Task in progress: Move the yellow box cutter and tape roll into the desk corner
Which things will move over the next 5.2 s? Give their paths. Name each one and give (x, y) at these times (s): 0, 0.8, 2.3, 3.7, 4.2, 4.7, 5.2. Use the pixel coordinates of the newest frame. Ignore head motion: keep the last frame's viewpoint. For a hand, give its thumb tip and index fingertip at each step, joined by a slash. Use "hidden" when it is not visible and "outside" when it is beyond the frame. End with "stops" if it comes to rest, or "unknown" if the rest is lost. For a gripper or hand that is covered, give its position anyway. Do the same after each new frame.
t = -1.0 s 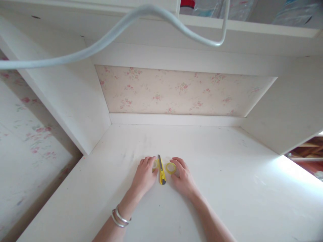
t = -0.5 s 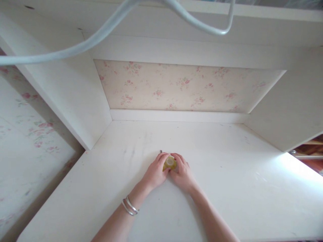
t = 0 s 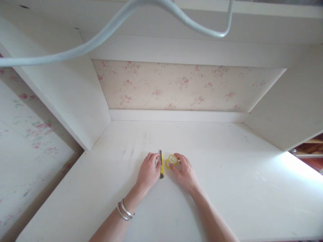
yellow box cutter: (161, 165) (161, 164) (161, 164) (213, 169) stops
yellowish clear tape roll: (173, 160) (170, 162) (222, 166) stops
yellowish clear tape roll: (170, 164) (168, 166) (217, 166) stops
left hand: (159, 161)/(161, 156) (159, 161)/(163, 159) (164, 164)/(157, 170) (178, 164)/(172, 175) (160, 153)/(167, 160) stops
right hand: (172, 163)/(174, 155) (170, 167)/(170, 157) (216, 166)/(223, 160) (214, 175)/(214, 172) (161, 153)/(159, 159) (162, 153)/(160, 161) (161, 153)/(160, 162)

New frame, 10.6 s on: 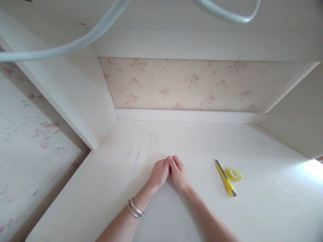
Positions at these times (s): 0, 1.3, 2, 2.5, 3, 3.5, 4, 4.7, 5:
yellow box cutter: (226, 178) (226, 178) (226, 178) (226, 178) (226, 178) (183, 160) (167, 151) (148, 149) (134, 149)
yellowish clear tape roll: (235, 174) (235, 174) (235, 174) (235, 174) (235, 174) (190, 166) (174, 158) (152, 153) (138, 150)
yellowish clear tape roll: (229, 173) (229, 173) (229, 173) (229, 173) (229, 173) (188, 170) (173, 162) (152, 156) (139, 153)
left hand: (169, 158)/(175, 167) (169, 158)/(176, 166) (169, 158)/(175, 166) (169, 158)/(176, 166) (176, 162)/(174, 175) (183, 179)/(184, 165) (165, 164)/(171, 154) (146, 160)/(149, 152) (134, 158)/(135, 150)
right hand: (169, 158)/(169, 166) (169, 158)/(169, 167) (169, 158)/(168, 166) (170, 158)/(168, 165) (240, 172)/(236, 159) (189, 169)/(188, 159) (175, 165)/(175, 155) (171, 172)/(168, 160) (171, 171)/(167, 161)

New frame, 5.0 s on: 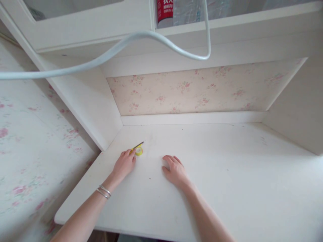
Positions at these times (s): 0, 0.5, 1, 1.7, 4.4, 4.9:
yellow box cutter: (134, 149) (127, 140) (126, 135) (126, 136) (126, 132) (126, 132)
yellowish clear tape roll: (138, 150) (133, 141) (132, 137) (127, 132) (128, 127) (128, 127)
yellowish clear tape roll: (139, 153) (133, 143) (131, 138) (127, 133) stops
left hand: (135, 157)/(136, 150) (133, 147)/(131, 142) (134, 140)/(133, 136) (129, 132)/(129, 132) (174, 168)/(178, 167) (174, 169)/(178, 168)
right hand: (165, 167)/(162, 158) (166, 164)/(163, 160) (167, 159)/(164, 159) (168, 159)/(165, 159) (160, 173)/(156, 163) unknown

